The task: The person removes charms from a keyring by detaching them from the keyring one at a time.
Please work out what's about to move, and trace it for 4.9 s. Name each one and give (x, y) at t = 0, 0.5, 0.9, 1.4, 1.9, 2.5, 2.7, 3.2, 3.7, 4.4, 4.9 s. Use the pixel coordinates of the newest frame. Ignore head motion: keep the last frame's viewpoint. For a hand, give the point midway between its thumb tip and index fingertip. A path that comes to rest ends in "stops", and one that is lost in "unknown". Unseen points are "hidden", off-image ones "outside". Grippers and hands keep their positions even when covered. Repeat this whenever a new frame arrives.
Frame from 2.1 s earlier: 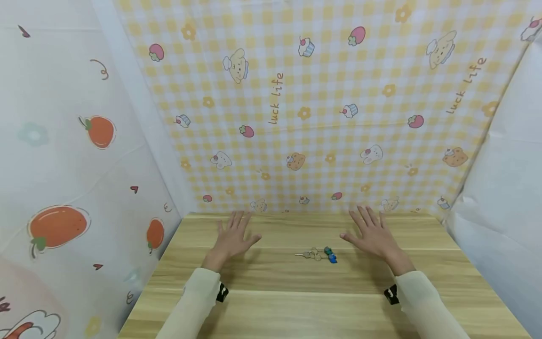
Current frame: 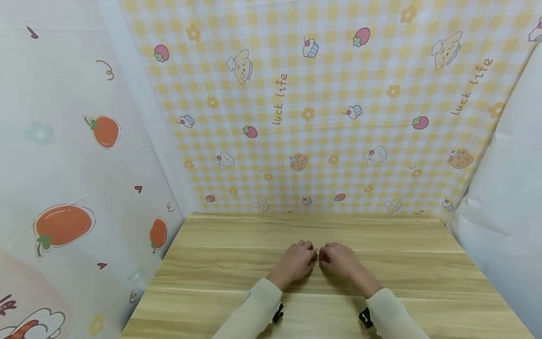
right hand: (319, 264) (319, 265) (319, 262) (319, 255) (318, 251) (316, 251) (315, 250) (315, 248) (314, 247) (313, 249) (311, 250)

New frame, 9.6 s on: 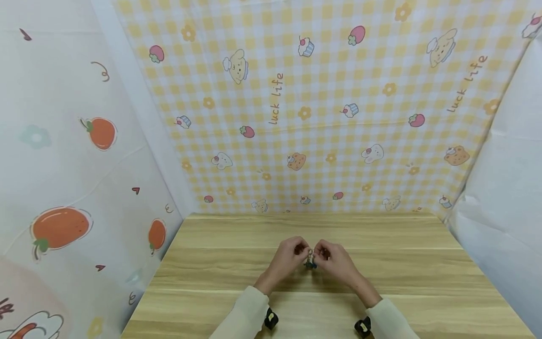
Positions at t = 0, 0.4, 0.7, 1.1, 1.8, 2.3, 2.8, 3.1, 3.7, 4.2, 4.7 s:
blue charm with clasp: (313, 265) (311, 261) (312, 262) (313, 261) (314, 262) (313, 258) stops

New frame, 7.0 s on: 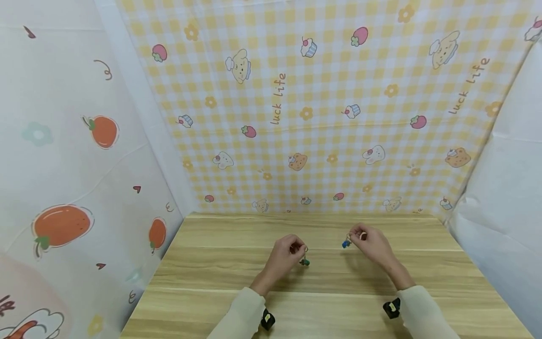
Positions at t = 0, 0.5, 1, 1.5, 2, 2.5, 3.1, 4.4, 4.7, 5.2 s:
blue charm with clasp: (346, 244) (355, 238) (359, 236) (367, 241) stops
right hand: (349, 236) (360, 230) (364, 228) (376, 234) (383, 240) (373, 239) (331, 246) (310, 255) stops

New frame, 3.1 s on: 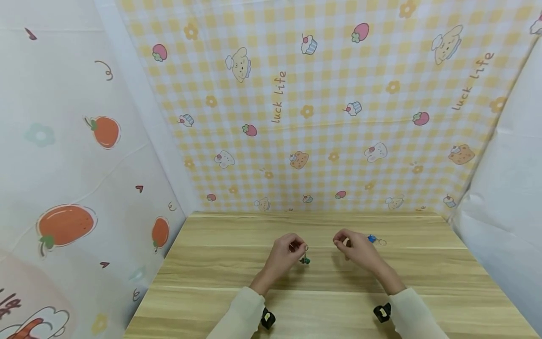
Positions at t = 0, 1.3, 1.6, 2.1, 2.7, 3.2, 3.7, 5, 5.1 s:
keyring with key and green charm: (305, 255) (312, 258) (314, 257) (315, 257) (315, 260) stops
left hand: (303, 248) (308, 250) (308, 252) stops
right hand: (332, 245) (311, 254) (314, 252) (313, 251) (313, 255) (314, 254) (313, 255) stops

